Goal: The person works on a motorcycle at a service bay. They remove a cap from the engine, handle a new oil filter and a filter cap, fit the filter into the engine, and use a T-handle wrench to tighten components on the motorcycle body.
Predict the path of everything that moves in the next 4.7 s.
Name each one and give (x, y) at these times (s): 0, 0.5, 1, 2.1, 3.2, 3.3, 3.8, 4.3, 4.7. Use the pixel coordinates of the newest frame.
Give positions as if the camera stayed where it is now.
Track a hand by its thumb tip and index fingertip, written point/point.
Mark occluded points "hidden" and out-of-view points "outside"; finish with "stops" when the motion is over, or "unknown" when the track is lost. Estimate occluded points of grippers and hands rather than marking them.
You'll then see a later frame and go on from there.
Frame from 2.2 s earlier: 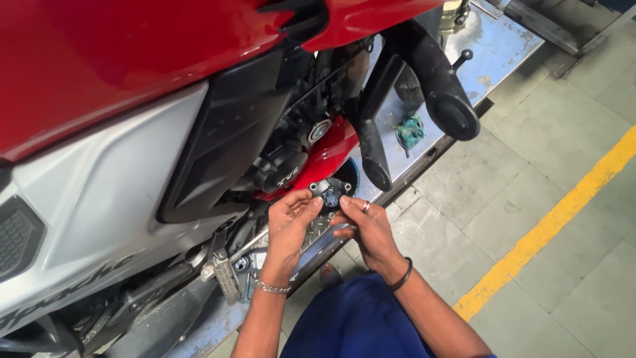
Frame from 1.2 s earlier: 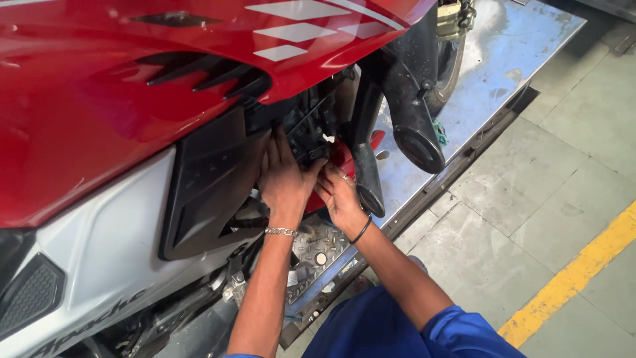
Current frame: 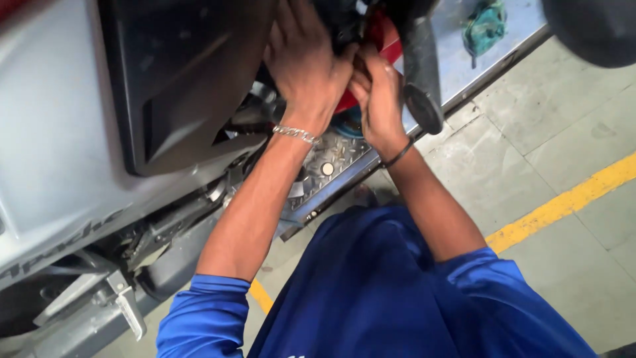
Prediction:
left hand: (352, 47)/outside (354, 49)/outside (365, 46)/outside (357, 53)/outside (358, 48)/outside (352, 44)/outside (339, 35)/outside (336, 28)/outside (341, 39)/outside
right hand: (365, 55)/(358, 69) (340, 160)/(339, 154) (345, 158)/(342, 153) (378, 88)/(375, 83) (364, 49)/(370, 48) (362, 43)/(370, 44) (353, 27)/(367, 35) (350, 28)/(361, 24) (350, 39)/(363, 36)

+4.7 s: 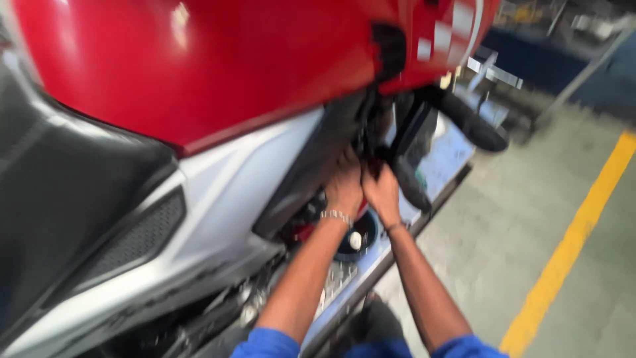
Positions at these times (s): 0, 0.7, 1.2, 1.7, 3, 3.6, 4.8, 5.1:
left hand: (356, 163)/(344, 142) (343, 158)/(338, 144) (340, 159)/(333, 142) (342, 167)/(335, 148) (340, 160)/(330, 140) stops
right hand: (366, 160)/(370, 161) (360, 157)/(359, 160) (354, 159)/(356, 157) (354, 164)/(356, 164) (348, 155)/(352, 159) stops

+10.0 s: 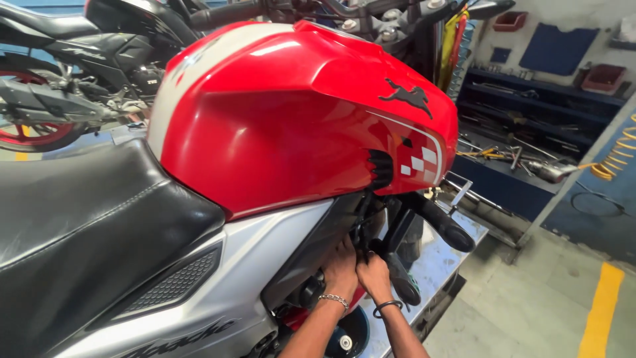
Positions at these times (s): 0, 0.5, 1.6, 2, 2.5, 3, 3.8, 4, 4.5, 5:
right hand: (360, 251)/(364, 255) (358, 255)/(361, 255) (366, 257)/(369, 252) (366, 254)/(371, 250) (365, 256)/(370, 253) (367, 256)/(371, 256) (366, 264)/(371, 260) (363, 264)/(369, 262) (364, 259)/(368, 258) (362, 258)/(365, 259)

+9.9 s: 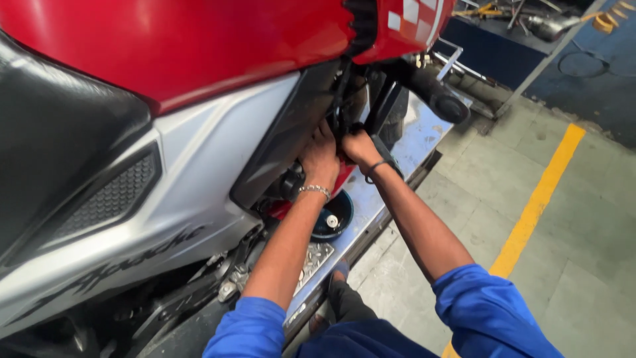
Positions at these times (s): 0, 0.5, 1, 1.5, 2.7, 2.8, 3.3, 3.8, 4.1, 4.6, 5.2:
black oil filter cap: hidden hidden hidden hidden (336, 123) (348, 122) (348, 131) (349, 138) stops
left hand: (332, 149)/(318, 113) (325, 139)/(320, 119) (325, 139)/(319, 118) (324, 130)/(319, 127) (342, 137)/(312, 101) (346, 137)/(335, 94) (337, 137)/(349, 120) (338, 139)/(350, 128) (338, 146)/(348, 130) (341, 149)/(347, 133) (339, 144)/(345, 137)
right hand: (344, 139)/(340, 146) (343, 150)/(347, 148) (339, 145)/(343, 141) (303, 246)/(304, 245) (333, 226)/(334, 224) (344, 202)/(344, 198) (340, 158)/(339, 155) (340, 156)/(339, 156) stops

